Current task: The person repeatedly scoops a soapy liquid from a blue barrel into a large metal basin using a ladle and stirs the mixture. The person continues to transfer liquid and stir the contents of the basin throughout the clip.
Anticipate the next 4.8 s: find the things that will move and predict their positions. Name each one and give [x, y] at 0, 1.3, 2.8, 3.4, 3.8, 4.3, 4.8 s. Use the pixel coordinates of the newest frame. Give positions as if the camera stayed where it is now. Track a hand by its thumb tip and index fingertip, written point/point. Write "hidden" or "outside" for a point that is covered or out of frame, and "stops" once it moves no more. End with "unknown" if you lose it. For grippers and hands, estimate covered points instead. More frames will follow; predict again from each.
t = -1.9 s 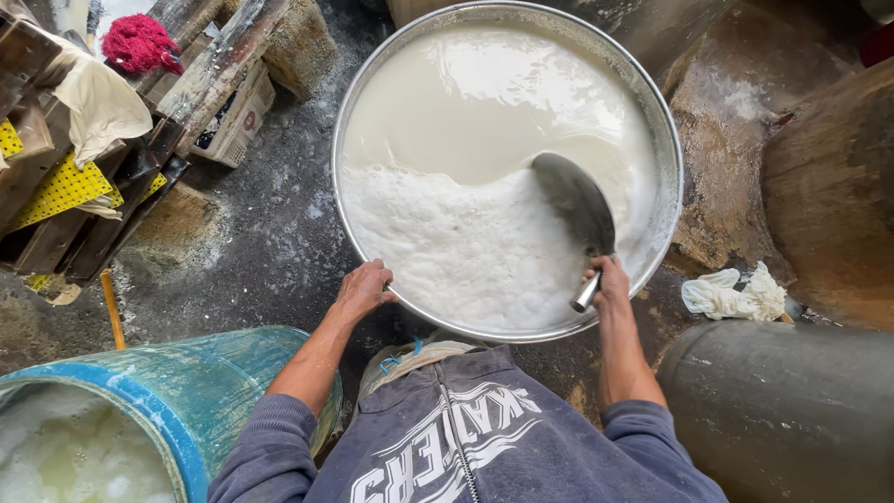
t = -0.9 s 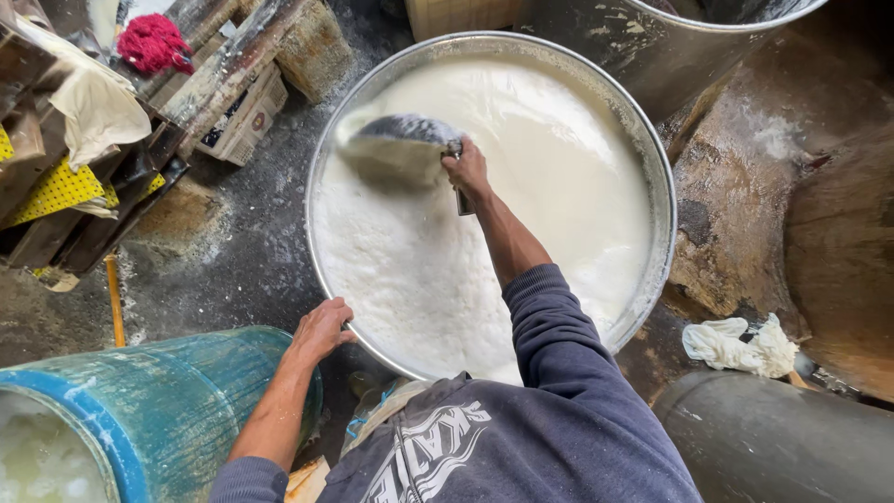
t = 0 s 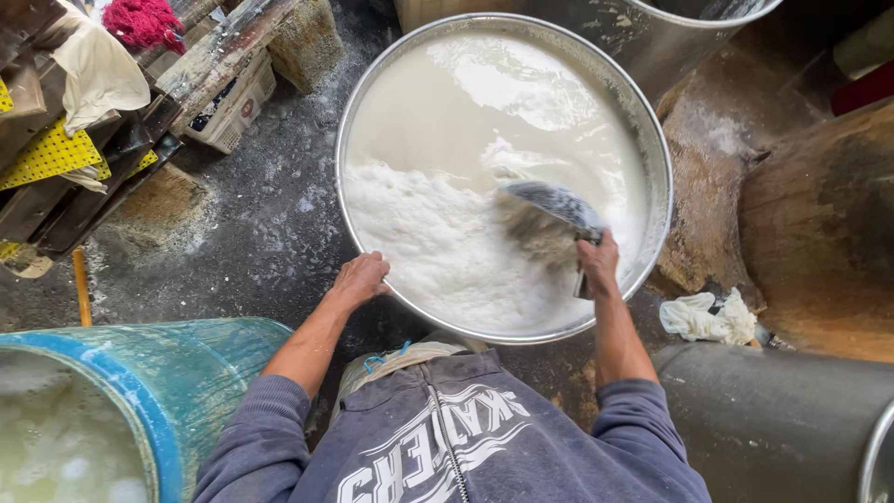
large metal ladle: [557, 217] [444, 99] [557, 180] [465, 89] [448, 127] [494, 181] [528, 215]
left hand: [387, 292]/[382, 276] [385, 290]/[379, 273] [355, 242]/[359, 247] [355, 240]/[348, 244] [347, 239]/[347, 245] [351, 239]/[324, 234] [215, 418]/[185, 419]
right hand: [580, 239]/[588, 231] [474, 125]/[477, 119] [555, 230]/[557, 230] [496, 114]/[498, 109] [473, 142]/[479, 132] [508, 191]/[510, 187] [489, 202]/[499, 203]

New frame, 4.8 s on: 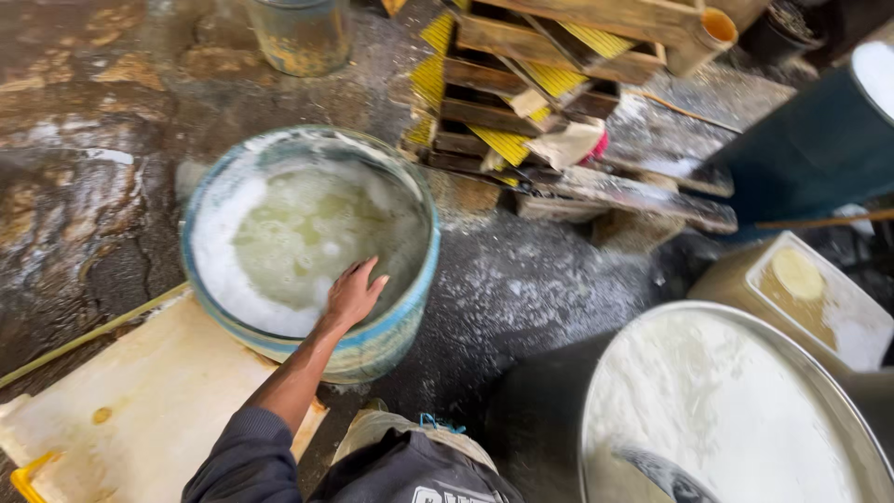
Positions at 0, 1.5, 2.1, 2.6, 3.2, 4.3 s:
large metal ladle: [662, 475] [334, 208] [379, 194] [559, 301] [698, 433] [779, 490]
left hand: [383, 279]/[373, 258] [325, 243]/[319, 247] [297, 274]/[293, 282] [281, 253]/[276, 261] [569, 357]/[579, 341] [468, 288]/[467, 253]
right hand: [650, 428]/[652, 439] [356, 246]/[353, 250] [407, 254]/[412, 259] [546, 367]/[544, 370] [648, 456]/[649, 457] outside

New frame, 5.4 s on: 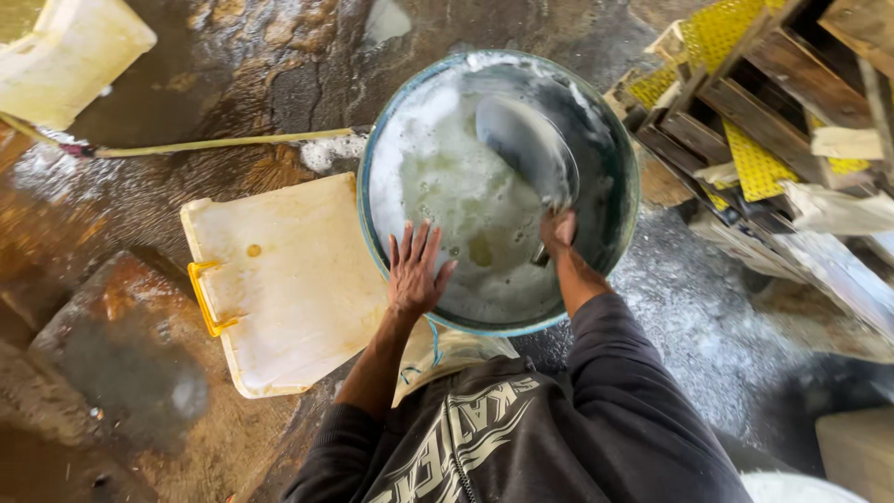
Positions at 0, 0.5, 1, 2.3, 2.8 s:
large metal ladle: [531, 158] [475, 189] [548, 218] outside outside
left hand: [452, 264]/[436, 228] [447, 266]/[428, 230] [452, 266]/[435, 224] outside outside
right hand: [546, 207]/[552, 209] [474, 243]/[473, 246] [547, 293]/[545, 301] outside outside

